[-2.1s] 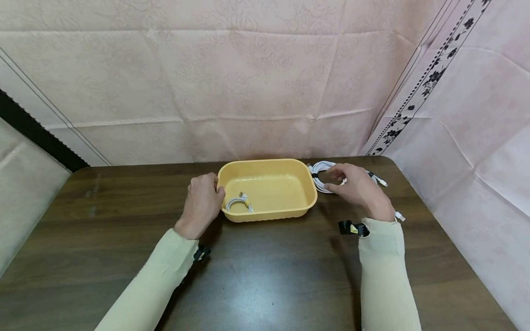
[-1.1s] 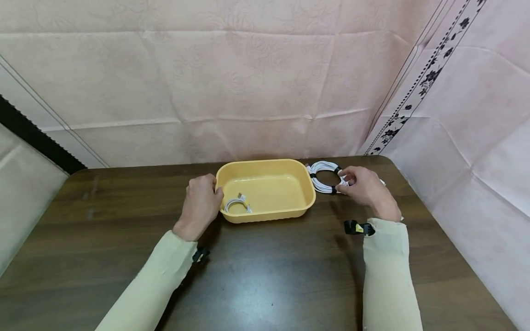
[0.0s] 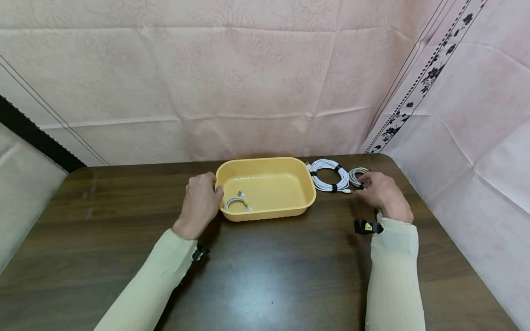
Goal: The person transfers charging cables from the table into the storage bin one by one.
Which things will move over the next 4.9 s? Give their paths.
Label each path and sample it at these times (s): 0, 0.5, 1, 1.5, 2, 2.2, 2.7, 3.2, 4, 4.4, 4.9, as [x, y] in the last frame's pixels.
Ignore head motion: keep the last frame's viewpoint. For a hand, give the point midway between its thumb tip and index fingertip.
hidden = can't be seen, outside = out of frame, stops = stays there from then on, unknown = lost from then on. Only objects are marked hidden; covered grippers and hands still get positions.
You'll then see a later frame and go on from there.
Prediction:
right hand: [355, 187] [365, 190] [372, 195] [374, 197] [377, 198] [378, 200] [380, 209] [379, 210] [373, 208] [374, 207] [379, 205]

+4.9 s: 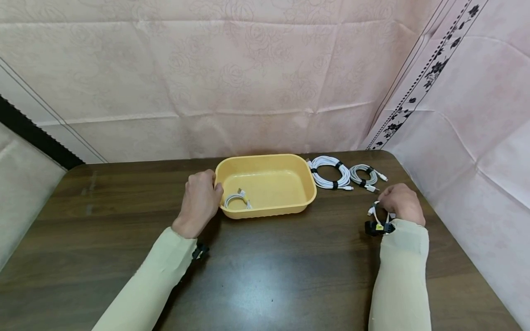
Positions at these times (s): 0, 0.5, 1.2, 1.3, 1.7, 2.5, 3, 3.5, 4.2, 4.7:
short white looped charging cable: [380, 213] [375, 212] [371, 210] [371, 211] [368, 208] [365, 204] [363, 199] [359, 196] [357, 193] [355, 192]
right hand: [381, 203] [379, 206] [379, 206] [378, 206] [375, 204] [373, 200] [371, 195] [368, 193] [367, 190] [365, 188]

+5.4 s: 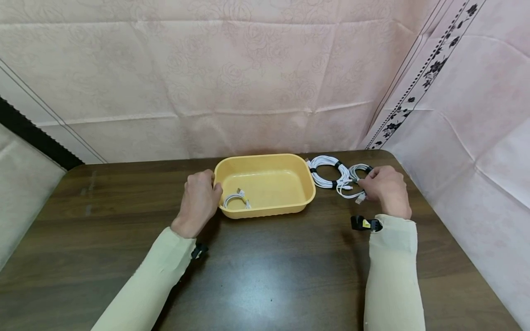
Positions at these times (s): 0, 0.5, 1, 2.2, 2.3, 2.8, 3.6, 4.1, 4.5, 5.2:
short white looped charging cable: [350, 189] [349, 188] [347, 185] [340, 180] [339, 180] [337, 178] [329, 174] [327, 172] [323, 170] [313, 168]
right hand: [361, 185] [360, 183] [358, 180] [352, 175] [352, 175] [350, 173] [340, 167] [339, 167] [335, 165] [328, 163]

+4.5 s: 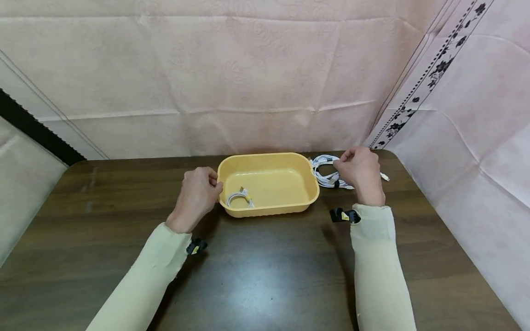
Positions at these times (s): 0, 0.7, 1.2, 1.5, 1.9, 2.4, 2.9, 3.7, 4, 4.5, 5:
short white looped charging cable: [325, 169] [315, 168] [311, 165] [307, 165] [302, 165] [295, 165] [292, 166] [286, 167] [283, 167] [278, 169] [273, 170]
right hand: [338, 165] [331, 162] [325, 161] [321, 159] [315, 160] [308, 160] [305, 160] [298, 163] [296, 163] [290, 164] [285, 166]

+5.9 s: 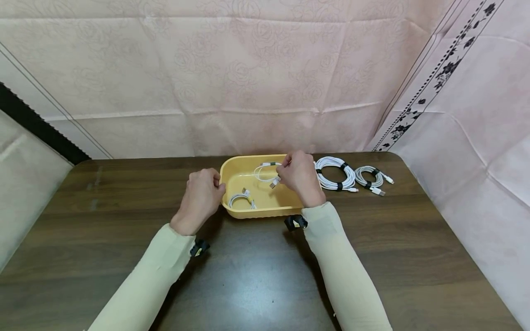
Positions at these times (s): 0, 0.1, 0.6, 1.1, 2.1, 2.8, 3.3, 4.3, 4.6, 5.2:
short white looped charging cable: [267, 173] [267, 173] [263, 176] [259, 177] [252, 179] [249, 180] [247, 181] stops
right hand: [280, 169] [280, 170] [277, 172] [272, 173] [266, 175] [263, 176] [261, 178] stops

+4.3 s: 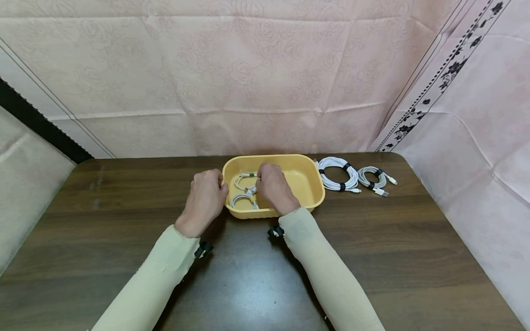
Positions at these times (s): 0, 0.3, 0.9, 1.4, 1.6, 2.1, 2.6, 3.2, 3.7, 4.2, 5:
right hand: [261, 182] [262, 182] [260, 179] [260, 180] [260, 181] [261, 180] [268, 176] [274, 173] [283, 170] [290, 166] [300, 162]

